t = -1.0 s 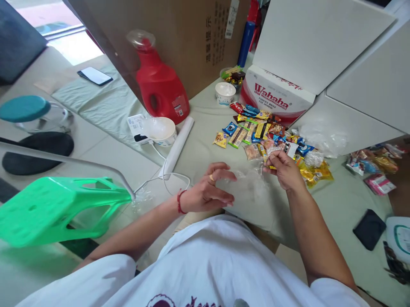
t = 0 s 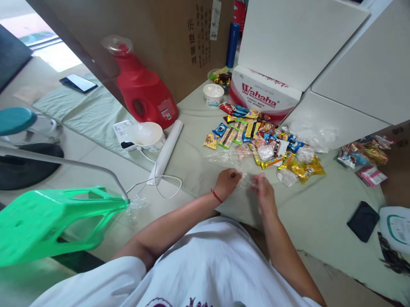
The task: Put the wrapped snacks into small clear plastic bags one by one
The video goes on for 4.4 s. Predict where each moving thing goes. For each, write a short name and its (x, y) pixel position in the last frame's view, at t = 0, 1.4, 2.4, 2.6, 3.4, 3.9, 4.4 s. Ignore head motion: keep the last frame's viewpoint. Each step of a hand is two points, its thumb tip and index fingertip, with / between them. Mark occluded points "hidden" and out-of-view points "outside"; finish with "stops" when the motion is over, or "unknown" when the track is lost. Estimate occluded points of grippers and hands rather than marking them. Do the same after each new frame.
clear plastic wrap sheet: (242, 177) (249, 183) (241, 194) (242, 192) (243, 187) (244, 192) (246, 192)
blue snack packet: (220, 130) (220, 130) (220, 130) (220, 130) (232, 126) (247, 180) (251, 151)
brown chocolate snack packet: hidden hidden (295, 141) (292, 123) (239, 124) (255, 180) (258, 150)
left hand: (242, 173)/(236, 180) (235, 180)/(236, 166) (232, 197)/(236, 179) (233, 197)/(236, 179) (232, 194)/(235, 178) (238, 189)/(241, 172) (232, 191)/(235, 173)
right hand: (258, 173)/(252, 175) (282, 191)/(284, 198) (293, 148)/(298, 143) (283, 128)/(285, 122) (236, 134)/(234, 127) (246, 185)/(247, 178) (250, 160)/(252, 153)

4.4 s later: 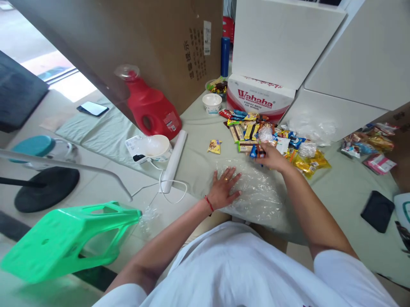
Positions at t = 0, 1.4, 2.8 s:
clear plastic wrap sheet: (253, 192) (241, 175) (245, 180)
blue snack packet: (254, 152) (240, 183) (233, 181)
brown chocolate snack packet: (261, 150) (250, 182) (242, 181)
left hand: (240, 192)/(241, 175) (211, 166)/(207, 160) (224, 177)/(220, 174)
right hand: (254, 160)/(255, 154) (261, 164)/(260, 163) (242, 198)/(235, 187)

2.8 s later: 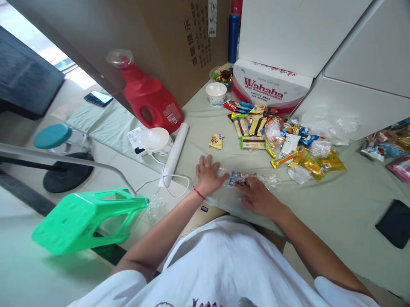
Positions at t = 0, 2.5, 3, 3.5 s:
white paper bowl: (216, 93) (216, 93) (216, 92) (246, 128)
left hand: (224, 174)/(220, 171) (232, 178)/(235, 176) (216, 110)/(216, 96) (235, 136)/(236, 140)

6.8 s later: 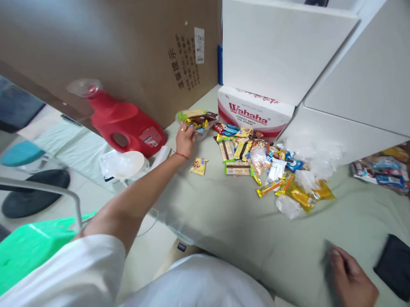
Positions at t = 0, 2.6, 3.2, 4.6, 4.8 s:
clear plastic bowl: (195, 123) (388, 169) stops
clear plastic wrap sheet: (289, 206) (289, 206) (234, 202) (240, 201) (242, 202)
left hand: (199, 133)/(197, 136) (206, 229)/(209, 230) (217, 207)/(219, 202) (219, 214)/(217, 208) (236, 228)/(233, 220)
right hand: (336, 255)/(336, 250) (315, 203)/(316, 196) (238, 205)/(245, 203) (249, 212)/(254, 212) (241, 213)/(246, 210)

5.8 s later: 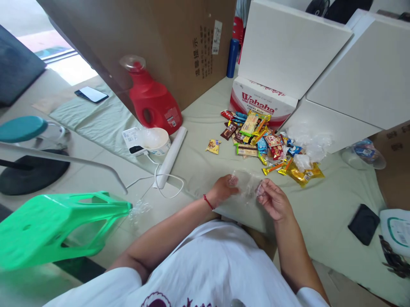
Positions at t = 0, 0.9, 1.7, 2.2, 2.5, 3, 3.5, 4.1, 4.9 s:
clear plastic wrap sheet: (246, 186) (239, 185) (248, 181) (237, 182) (247, 185) (239, 184) (243, 190) (243, 191) (239, 196)
golden yellow snack packet: (297, 175) (297, 175) (297, 175) (297, 175) (297, 175) (297, 175) (297, 175) (295, 172) (245, 189)
left hand: (241, 186)/(236, 181) (229, 167)/(226, 175) (225, 165)/(224, 173) (232, 168)/(230, 176) (228, 164)/(227, 172) (229, 163)/(228, 171) (221, 161)/(218, 155) (236, 191)/(239, 180) (216, 211)/(226, 202)
right hand: (264, 184)/(265, 185) (263, 192)/(258, 192) (287, 195)/(285, 195) (245, 185)/(241, 180) (254, 209)/(252, 214) (247, 192)/(243, 192) (227, 222)/(221, 214) (298, 179)/(306, 172) (255, 220)/(256, 198)

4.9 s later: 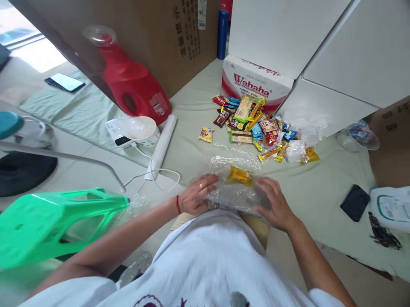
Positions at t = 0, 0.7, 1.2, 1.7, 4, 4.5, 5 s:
clear plastic wrap sheet: (234, 183) (239, 166) (241, 169) (240, 172) (350, 148) (355, 151) (355, 151)
golden yellow snack packet: (240, 176) (240, 176) (243, 174) (238, 174) (348, 148) (356, 152) (356, 152)
clear plastic wrap sheet: (295, 151) (295, 151) (295, 151) (295, 151) (295, 151) (295, 151) (249, 180)
left hand: (211, 199)/(221, 189) (210, 151)/(209, 146) (236, 183)/(245, 179) (203, 160)/(207, 162) (218, 177)/(221, 176) (219, 180)/(222, 180) (243, 173)/(244, 173)
right hand: (251, 205)/(251, 183) (269, 166)/(267, 162) (243, 158)/(241, 160) (237, 190)/(230, 182) (361, 142)/(352, 143) (308, 156)/(307, 154) (252, 182)/(251, 184)

